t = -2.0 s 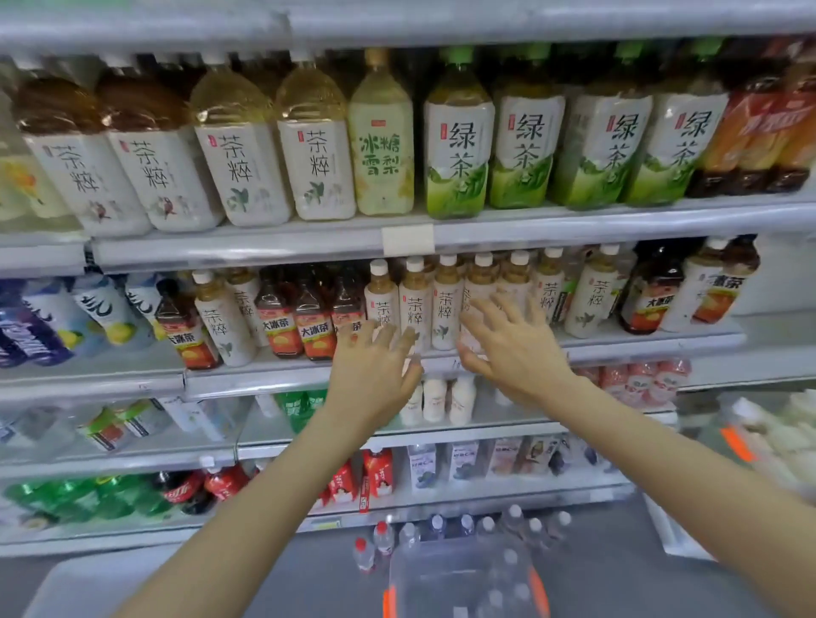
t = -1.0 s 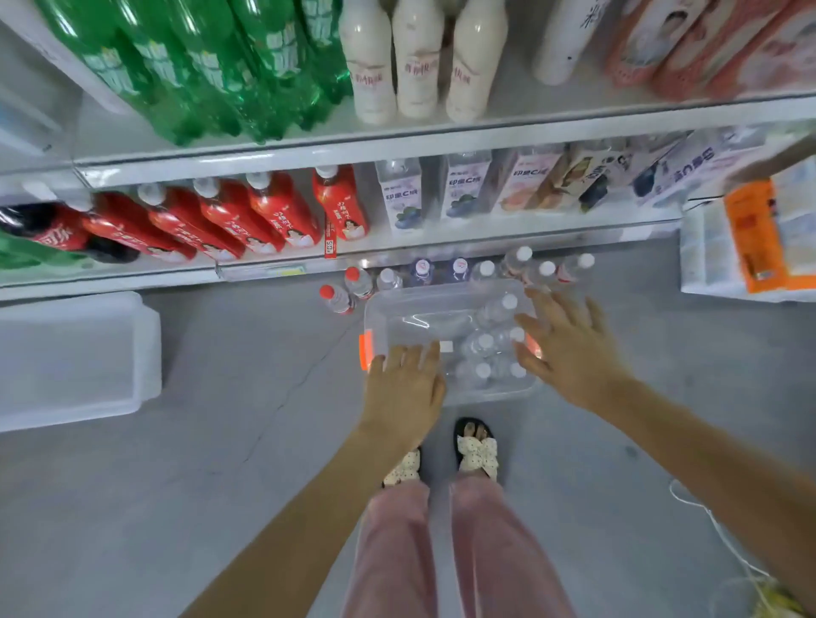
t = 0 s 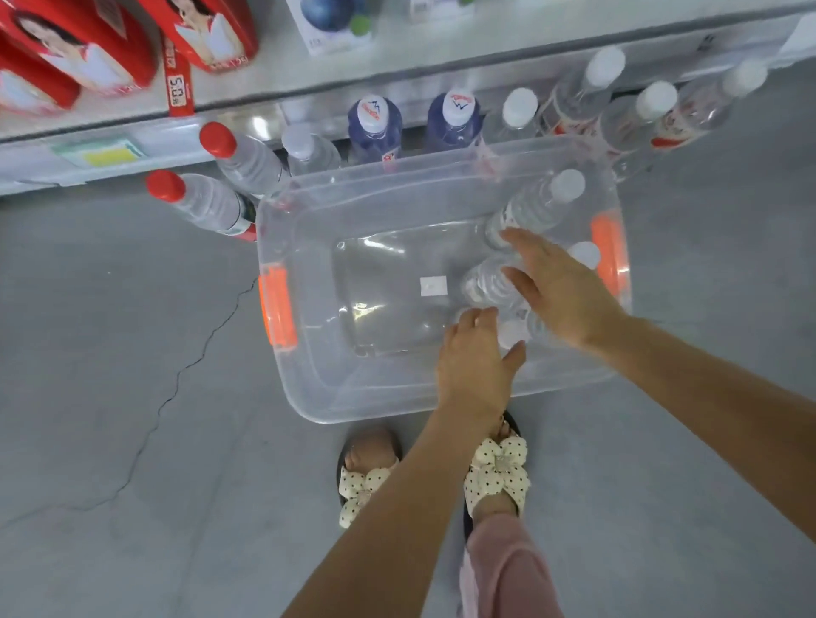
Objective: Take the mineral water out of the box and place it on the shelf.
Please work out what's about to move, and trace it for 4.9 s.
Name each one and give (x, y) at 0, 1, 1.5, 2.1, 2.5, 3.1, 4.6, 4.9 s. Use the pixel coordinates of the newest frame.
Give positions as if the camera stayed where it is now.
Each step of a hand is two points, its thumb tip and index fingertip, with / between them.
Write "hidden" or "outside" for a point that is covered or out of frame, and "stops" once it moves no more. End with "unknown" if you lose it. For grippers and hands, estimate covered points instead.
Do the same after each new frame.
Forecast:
clear water bottle with white cap: (505, 331) (399, 292) (404, 288) (241, 207) hidden hidden hidden hidden
clear water bottle with white cap: (491, 283) (487, 278) (462, 285) (458, 208) (448, 35) hidden hidden hidden
left hand: (516, 336)/(494, 301) (436, 318)/(408, 272) (433, 326)/(410, 277) (371, 251)/(330, 217) unknown
right hand: (509, 265)/(503, 226) (469, 289)/(492, 251) (446, 307)/(459, 262) (444, 235)/(436, 186) unknown

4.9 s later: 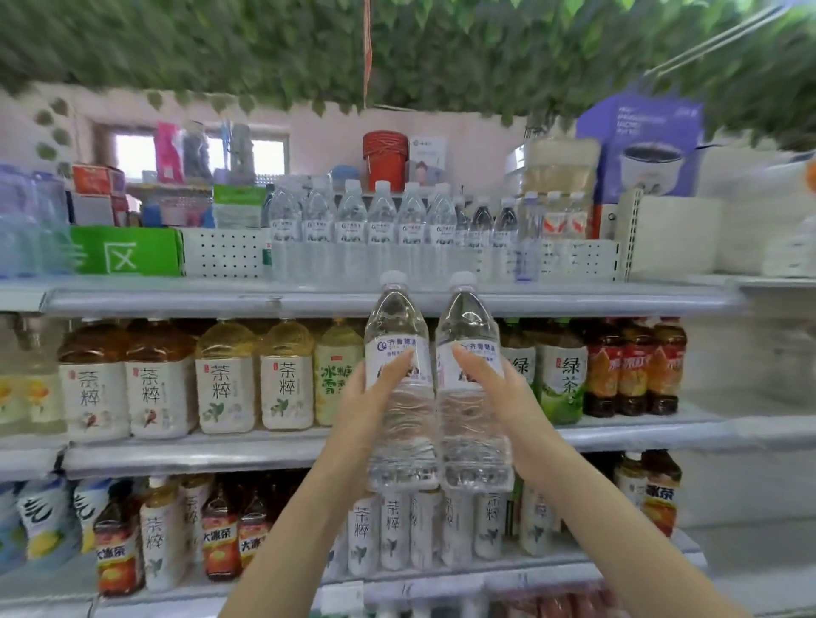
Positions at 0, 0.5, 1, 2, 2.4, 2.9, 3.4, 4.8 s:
clear water bottle with white cap: (399, 385) (408, 337) (395, 293) (448, 223) (438, 226) (449, 228) (453, 226) (497, 216)
clear water bottle with white cap: (471, 385) (473, 340) (485, 315) (521, 210) (482, 221) (474, 239) (470, 239) hidden
left hand: (412, 347)/(389, 341) (416, 300)/(397, 298) (396, 262)/(377, 261) (451, 207)/(419, 214) (437, 208)/(415, 216) (446, 211)/(428, 212) (455, 208)/(443, 208) (505, 213)/(492, 213)
right hand: (457, 337)/(466, 335) (471, 296)/(478, 298) (478, 272)/(484, 279) (525, 185)/(530, 192) (474, 210)/(484, 203) (466, 253)/(485, 234) (468, 261)/(485, 235) (478, 165)/(470, 175)

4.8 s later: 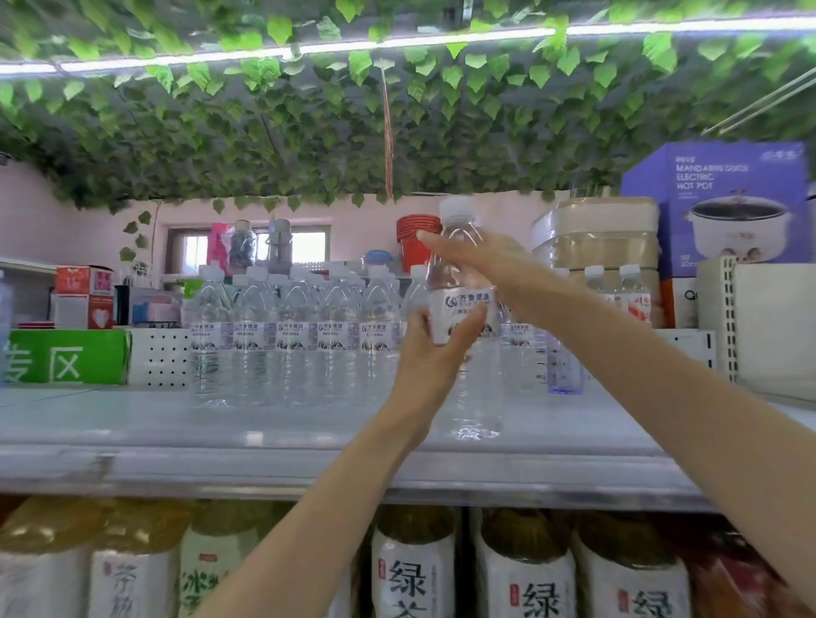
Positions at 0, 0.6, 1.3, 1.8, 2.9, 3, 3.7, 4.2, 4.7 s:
clear water bottle with white cap: (463, 319) (503, 317) (466, 336) (460, 333) (460, 333) (460, 333) (460, 333) (460, 333) hidden
left hand: (482, 312)/(464, 309) (445, 370)/(421, 321) (429, 375)/(419, 328) (429, 374)/(423, 334) (372, 391)/(369, 348) (351, 410)/(356, 360) (219, 540)/(272, 437) outside outside
right hand: (419, 235)/(420, 251) (479, 256)/(487, 255) (451, 386)/(491, 326) (454, 406)/(477, 305) (399, 384)/(410, 350) (384, 402)/(399, 365) (317, 528)/(379, 455) outside outside

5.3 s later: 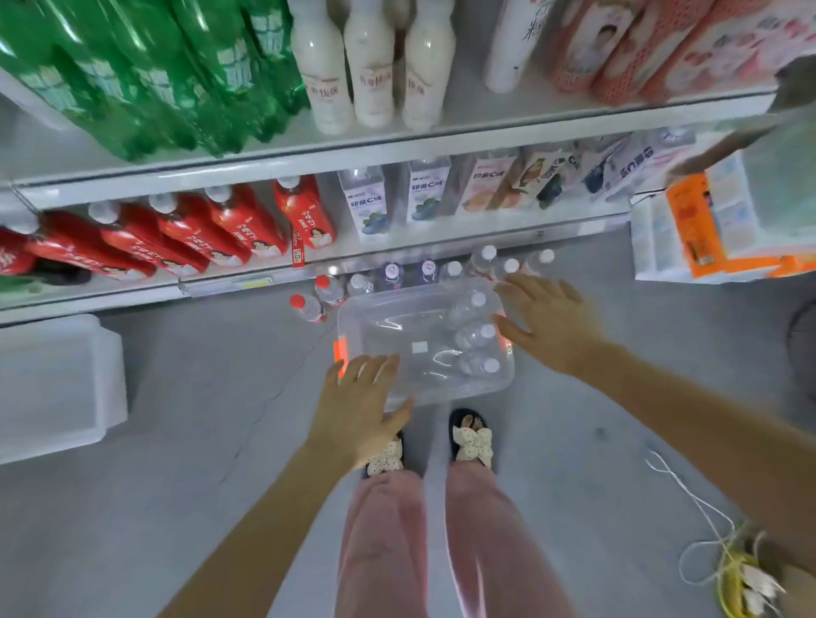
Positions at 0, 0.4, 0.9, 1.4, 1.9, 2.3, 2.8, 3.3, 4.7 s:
clear water bottle with white cap: (478, 364) (478, 364) (478, 364) (472, 358) (427, 349) (419, 347) (421, 338) (397, 325) hidden
clear water bottle with white cap: (474, 335) (474, 335) (474, 335) (470, 335) (467, 335) (465, 336) (453, 327) (432, 323) hidden
left hand: (407, 398)/(390, 375) (448, 395)/(435, 372) (481, 374)/(480, 351) (483, 370)/(489, 357) (434, 350)/(430, 338) (431, 354)/(404, 324) (433, 346)/(420, 328) (410, 310)/(404, 309) unknown
right hand: (495, 314)/(496, 285) (492, 347)/(494, 323) (489, 336)/(489, 318) (477, 334)/(475, 320) (461, 339)/(468, 321) (454, 345)/(464, 321) (440, 334)/(449, 316) (420, 299)/(421, 302) unknown

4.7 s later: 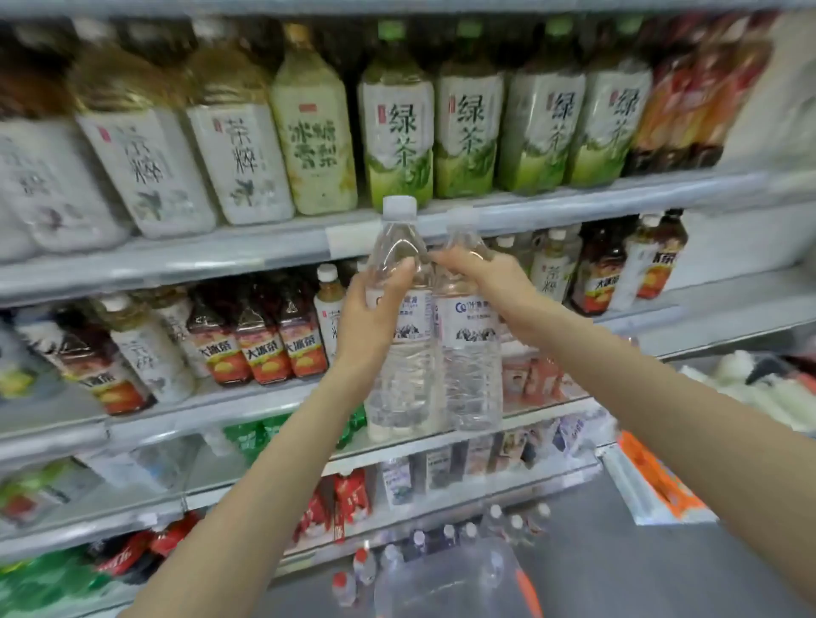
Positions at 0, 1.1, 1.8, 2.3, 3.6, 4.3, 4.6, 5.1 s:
clear water bottle with white cap: (399, 319) outside outside outside outside outside outside outside
clear water bottle with white cap: (468, 321) outside outside outside outside outside stops
left hand: (408, 259)/(386, 255) outside outside outside outside outside outside outside
right hand: (427, 249)/(432, 260) outside outside outside outside outside outside outside

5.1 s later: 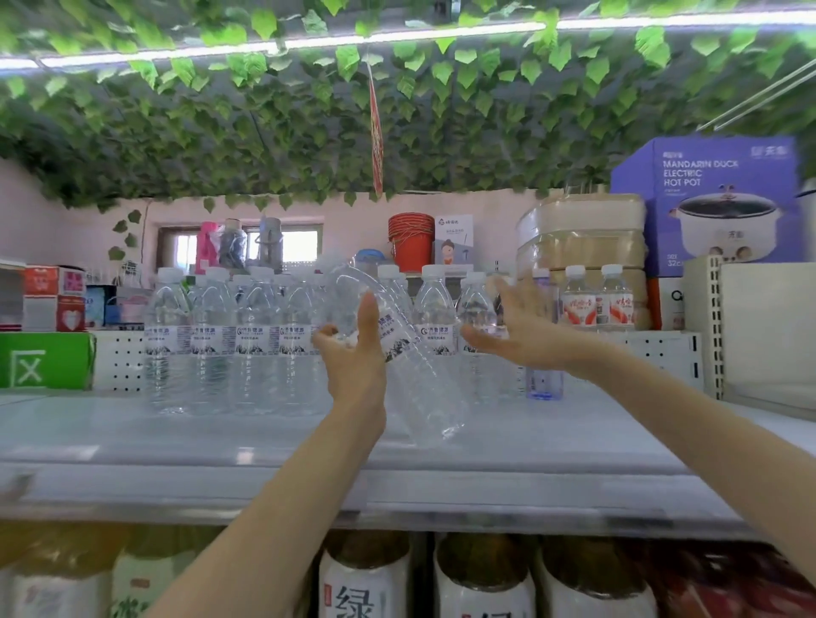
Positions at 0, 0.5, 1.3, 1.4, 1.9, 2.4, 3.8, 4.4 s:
clear water bottle with white cap: (398, 347) (515, 302) (492, 338) (493, 340) (492, 339) (477, 340) stops
left hand: (368, 292)/(346, 319) (462, 247)/(434, 247) (453, 437)/(432, 348) (458, 433)/(431, 349) (454, 432)/(429, 354) (463, 429)/(438, 355) (369, 529)/(371, 463) outside
right hand: (456, 334)/(493, 271) (504, 391)/(531, 318) (465, 380)/(533, 344) (466, 383)/(537, 346) (476, 393)/(513, 356) (469, 417)/(474, 310) (439, 527)/(460, 460) outside

